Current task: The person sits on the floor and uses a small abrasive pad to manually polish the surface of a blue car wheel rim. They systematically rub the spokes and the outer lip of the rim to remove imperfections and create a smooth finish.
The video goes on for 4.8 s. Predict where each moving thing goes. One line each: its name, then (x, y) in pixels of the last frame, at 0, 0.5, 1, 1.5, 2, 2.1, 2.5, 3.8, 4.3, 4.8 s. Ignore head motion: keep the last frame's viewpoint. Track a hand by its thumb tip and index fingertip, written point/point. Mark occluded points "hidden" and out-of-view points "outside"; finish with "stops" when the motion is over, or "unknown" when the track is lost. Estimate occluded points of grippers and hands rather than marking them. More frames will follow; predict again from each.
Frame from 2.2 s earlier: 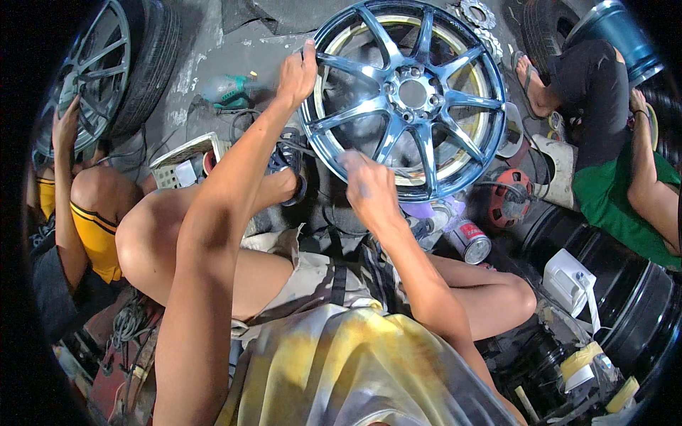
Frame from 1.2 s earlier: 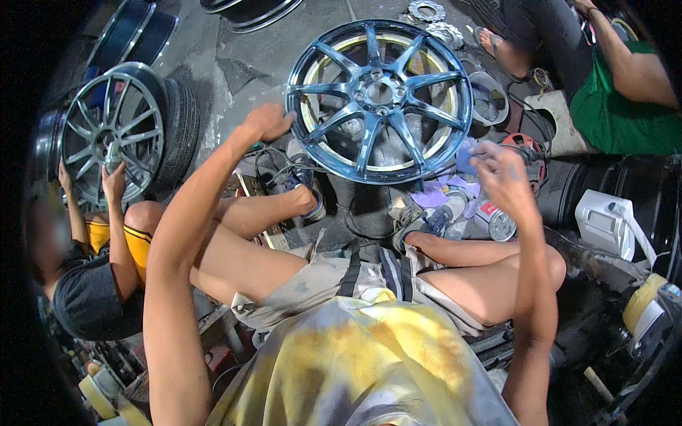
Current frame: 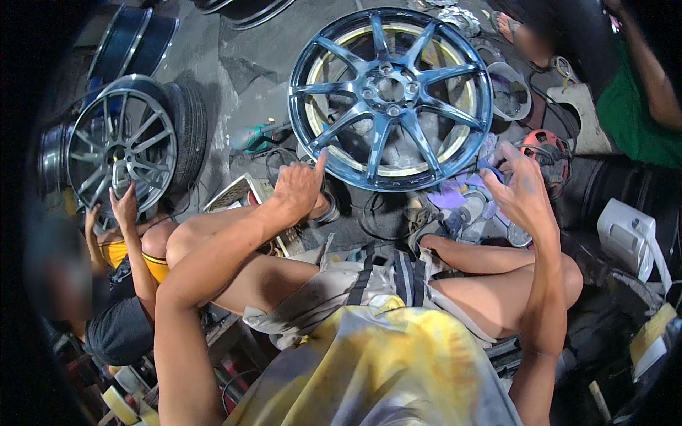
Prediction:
purple abrasive pad: (491, 173) (484, 165) (487, 153) (489, 142) (480, 161) (467, 168) (391, 190) (369, 169) (368, 173) (366, 177)
gray sandpaper piece: hidden hidden (399, 257) (392, 229) (363, 187) (353, 157) (325, 74) (300, 91) stops
left hand: (315, 192)/(326, 152) (322, 198)/(320, 166) (367, 236)/(371, 205) (383, 253)/(388, 224) (380, 225)/(370, 193) (362, 200)/(357, 182) (332, 86)/(331, 84) (303, 86)/(312, 100) stops
right hand: (498, 169)/(503, 160) (478, 163)/(483, 150) (477, 144)/(487, 149) (477, 134)/(488, 141) (471, 156)/(480, 157) (465, 166)/(469, 161) (386, 193)/(387, 180) (372, 182)/(373, 181) (374, 187)/(370, 177) (373, 188)/(367, 176)

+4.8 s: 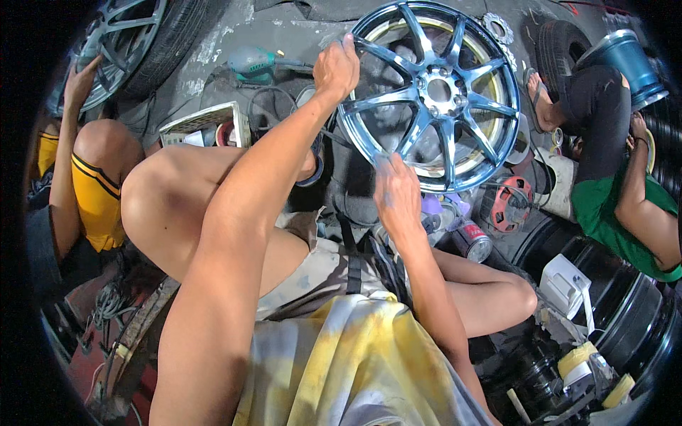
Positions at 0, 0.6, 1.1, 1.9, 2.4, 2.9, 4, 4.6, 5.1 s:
purple abrasive pad: (382, 161) (380, 164) (390, 161) (386, 165) (371, 149) (381, 168) (371, 162) (350, 118) (365, 150)
right hand: (385, 175)/(382, 160) (386, 178)/(379, 161) (396, 177)/(394, 164) (386, 170)/(383, 163) (378, 162)/(376, 156) (378, 167)/(376, 159) (369, 159)/(367, 154) (354, 133)/(353, 130) (367, 151)/(365, 149)

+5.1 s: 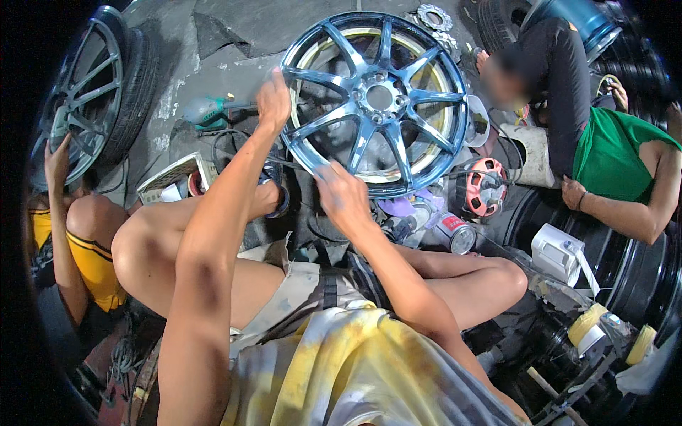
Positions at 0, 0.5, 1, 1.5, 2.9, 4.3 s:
purple abrasive pad: (321, 171) (434, 131) (480, 180) (477, 188) (403, 208) (406, 208)
gray sandpaper piece: hidden hidden (429, 88) (340, 7) hidden (450, 88)
left hand: (280, 64)/(284, 85) (279, 63)/(277, 81) (433, 98)/(426, 86) (354, 15)/(340, 8) (365, 12)/(357, 13) (479, 103)/(465, 100)
right hand: (323, 172)/(321, 170) (427, 132)/(427, 125) (479, 181)/(482, 180) (479, 189)/(480, 184) (393, 211)/(387, 217) (391, 210)/(386, 216)

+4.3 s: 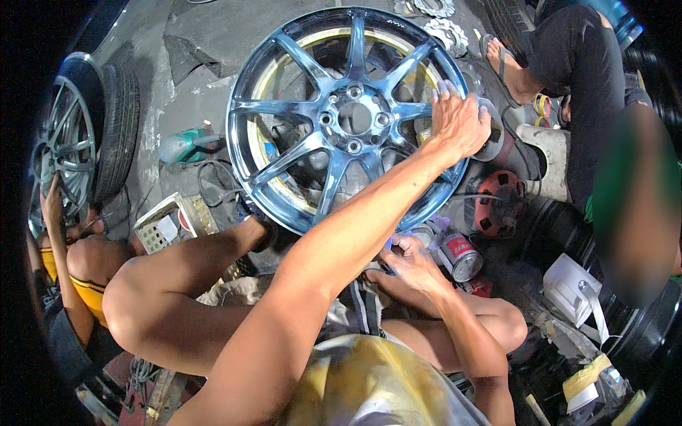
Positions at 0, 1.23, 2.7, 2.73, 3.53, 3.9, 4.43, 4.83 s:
blue car wheel rim: (353, 119) (357, 119) (361, 134) (361, 134) (371, 131) stops
purple abrasive pad: (393, 244) (347, 227) (358, 243) (351, 243) (295, 213) (287, 202) (294, 209) (290, 197)
left hand: (483, 108)/(466, 103) (336, 69)/(313, 65) (253, 218)/(274, 196) (247, 203)/(264, 186) (276, 64)/(263, 77) (276, 62)/(263, 76) stops
right hand: (374, 249)/(371, 252) (349, 224)/(346, 222) (361, 260)/(357, 240) (356, 258)/(351, 239) (293, 219)/(295, 217) (291, 212)/(294, 211) (295, 216)/(297, 216) (293, 205)/(293, 206)

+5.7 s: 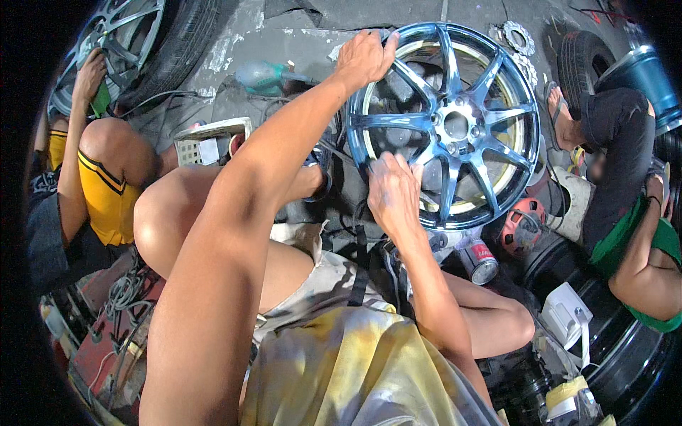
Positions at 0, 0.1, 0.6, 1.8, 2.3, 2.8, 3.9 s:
purple abrasive pad: (376, 167) (381, 148) (382, 172) (431, 163) (417, 167) (381, 167) (380, 158)
right hand: (379, 172)/(378, 171) (381, 162)/(380, 161) (383, 178)/(384, 179) (435, 164)/(429, 165) (415, 163)/(418, 161) (381, 165)/(387, 163) (380, 158)/(382, 155)

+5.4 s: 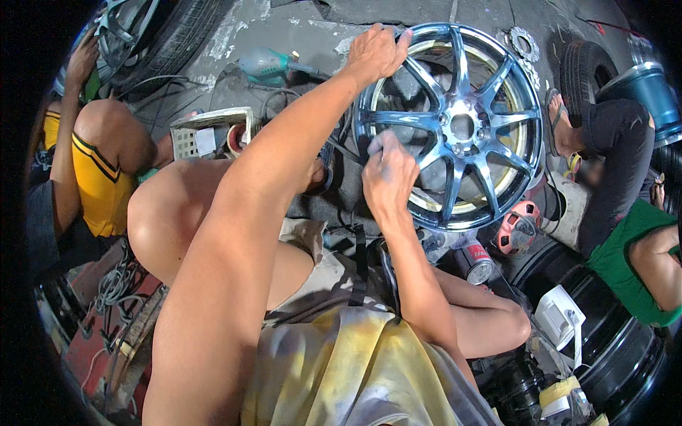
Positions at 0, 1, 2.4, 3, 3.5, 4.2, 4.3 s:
purple abrasive pad: (377, 145) (383, 167) (431, 215) (419, 222) (420, 222) (385, 172) (386, 175)
gray sandpaper piece: (399, 34) (395, 34) hidden hidden hidden (343, 293) (342, 293)
left hand: (409, 33)/(388, 37) (408, 35)/(386, 40) outside outside (311, 370)/(322, 342) (306, 343)/(311, 316) (308, 345)/(312, 318)
right hand: (385, 156)/(381, 153) (384, 173)/(385, 167) (423, 214)/(434, 211) (410, 241)/(422, 221) (410, 243)/(421, 218) (387, 171)/(388, 177) (386, 172)/(387, 177)

